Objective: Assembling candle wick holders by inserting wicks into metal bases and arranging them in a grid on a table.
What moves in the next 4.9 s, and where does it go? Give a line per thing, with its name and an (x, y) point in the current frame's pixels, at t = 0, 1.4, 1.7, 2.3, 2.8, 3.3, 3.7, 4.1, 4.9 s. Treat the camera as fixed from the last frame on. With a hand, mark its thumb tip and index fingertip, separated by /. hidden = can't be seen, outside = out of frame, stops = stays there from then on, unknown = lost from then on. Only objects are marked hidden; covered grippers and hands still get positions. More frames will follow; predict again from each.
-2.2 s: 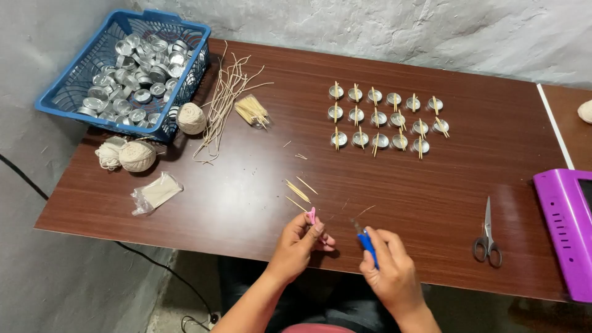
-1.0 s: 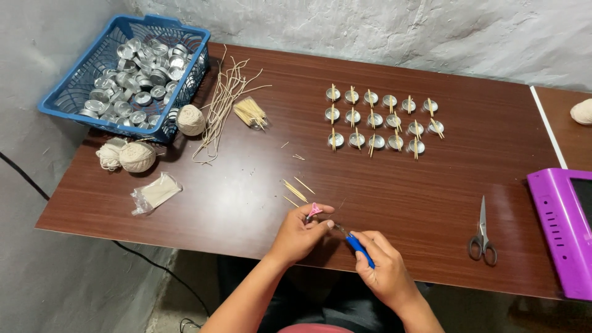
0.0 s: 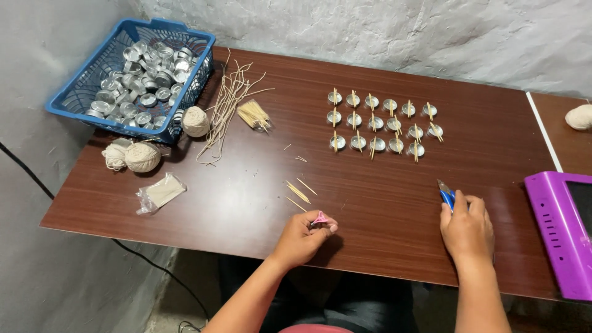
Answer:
pink hair clip: (320, 219) (425, 205) stops
left hand: (334, 227)/(335, 231) (314, 225)/(313, 223) (345, 241)/(345, 236) (285, 188)/(299, 180) (285, 185)/(284, 188) (283, 186)/(284, 189) (286, 185)/(289, 187) (284, 185)/(285, 189) (338, 209)/(347, 200)
right hand: (445, 208)/(459, 192) (425, 215)/(443, 198) (348, 239)/(341, 237) (371, 215)/(366, 213) (370, 216)/(365, 213) (369, 216)/(364, 214) (369, 216)/(363, 214) (368, 217)/(363, 214) (375, 217)/(372, 213)

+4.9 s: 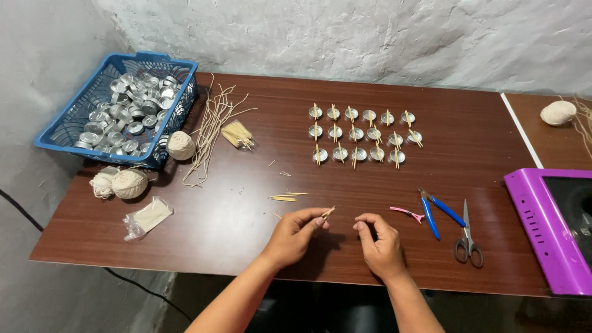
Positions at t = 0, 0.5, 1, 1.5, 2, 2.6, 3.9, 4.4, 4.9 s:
pair of wooden toothpicks: (327, 214) (351, 222) (368, 226) (365, 224) (366, 225) (358, 234) (354, 237) (352, 235) (351, 231)
short piece of wick: (271, 163) (271, 163) (271, 163) (274, 160) (291, 167) (350, 235) hidden hidden hidden
left hand: (323, 220)/(332, 210) (348, 225)/(355, 226) (339, 215)/(342, 204) (261, 166)/(261, 167) (287, 171)/(281, 174) (343, 238)/(342, 238) (349, 235)/(348, 242) stops
right hand: (361, 224)/(357, 221) (368, 231)/(362, 222) (371, 224)/(365, 220) (367, 223)/(362, 220) (368, 224)/(362, 221) (363, 230)/(354, 226) (356, 228)/(354, 240) (353, 228)/(350, 239) (356, 227)/(345, 229)

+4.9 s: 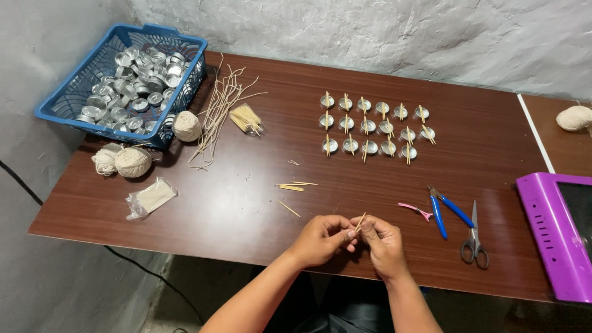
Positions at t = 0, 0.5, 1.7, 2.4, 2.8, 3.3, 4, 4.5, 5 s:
pair of wooden toothpicks: (358, 226) (354, 220) (350, 217) (354, 225) (351, 222) (352, 222) (354, 224) (351, 225) (355, 239)
left hand: (356, 232)/(354, 237) (351, 226)/(353, 229) (346, 223)/(352, 219) (355, 231)/(359, 230) (350, 227)/(355, 225) (352, 228)/(356, 225) (354, 230)/(360, 229) (351, 230)/(359, 232) (353, 247)/(357, 251)
right hand: (363, 223)/(352, 223) (357, 225)/(356, 215) (362, 225)/(361, 222) (358, 227)/(358, 226) (360, 225)/(360, 225) (363, 224)/(362, 225) (356, 228)/(357, 230) (362, 229)/(358, 225) (358, 237)/(350, 236)

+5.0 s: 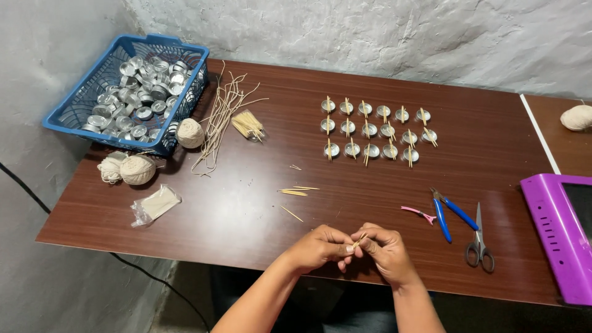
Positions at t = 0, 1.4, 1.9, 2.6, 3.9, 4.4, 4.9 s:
pair of wooden toothpicks: (357, 242) (356, 233) (357, 236) (355, 233) (355, 229) (356, 240) (365, 243)
left hand: (355, 251)/(360, 255) (353, 238)/(355, 241) (354, 241)/(356, 244) (353, 237)/(354, 238) (344, 233)/(354, 230) (343, 243)/(358, 238) (344, 249)/(361, 246)
right hand: (360, 240)/(352, 240) (365, 232)/(356, 216) (362, 233)/(361, 229) (361, 232)/(355, 234) (364, 236)/(360, 232) (361, 231)/(362, 236) (362, 241)/(367, 246)

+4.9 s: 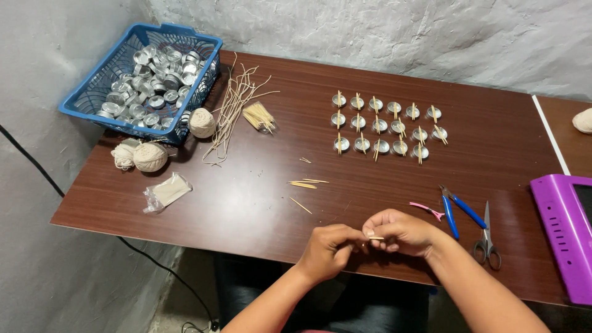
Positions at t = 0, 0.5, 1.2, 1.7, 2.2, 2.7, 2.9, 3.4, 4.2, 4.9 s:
pair of wooden toothpicks: (372, 238) (353, 225) (352, 226) (353, 230) (354, 232) (353, 230) stops
left hand: (350, 242)/(368, 240) (346, 227)/(350, 223) (347, 227)/(353, 225) (352, 231)/(354, 228) (353, 233)/(345, 225) (352, 230)/(343, 227) (353, 230)/(344, 226) (352, 231)/(343, 226) (353, 230)/(345, 228) (352, 228)/(356, 228)
right hand: (368, 236)/(373, 241) (362, 232)/(358, 226) (356, 232)/(356, 226) (358, 231)/(359, 229) (358, 232)/(354, 233) (358, 226)/(358, 232) (358, 225)/(358, 231) (365, 233)/(359, 228) (359, 233)/(357, 226) (358, 233)/(356, 226)

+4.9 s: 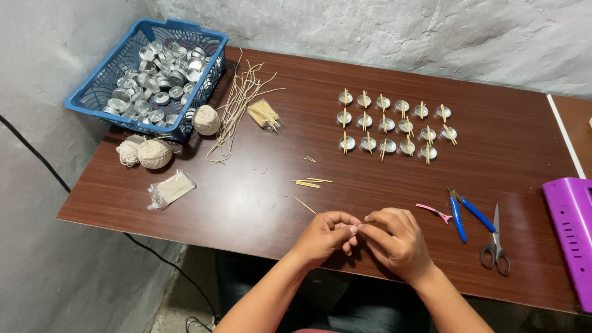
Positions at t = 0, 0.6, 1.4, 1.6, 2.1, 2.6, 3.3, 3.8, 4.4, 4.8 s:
pair of wooden toothpicks: (359, 227) (361, 226) (360, 228) (359, 228) (361, 231) (361, 231) (367, 229) (369, 232) stops
left hand: (358, 228)/(361, 228) (357, 227)/(364, 224) (357, 228)/(362, 224) (356, 227)/(356, 218) (360, 231)/(356, 221) (360, 231)/(356, 222) (366, 235)/(363, 235) (369, 235)/(369, 241) (370, 236)/(369, 244) (367, 235)/(367, 234)
right hand: (363, 233)/(362, 226) (365, 235)/(363, 229) (363, 231)/(364, 230) (363, 231)/(362, 229) (364, 234)/(363, 229) (365, 231)/(363, 227) (374, 226)/(369, 224) (374, 228)/(368, 221) stops

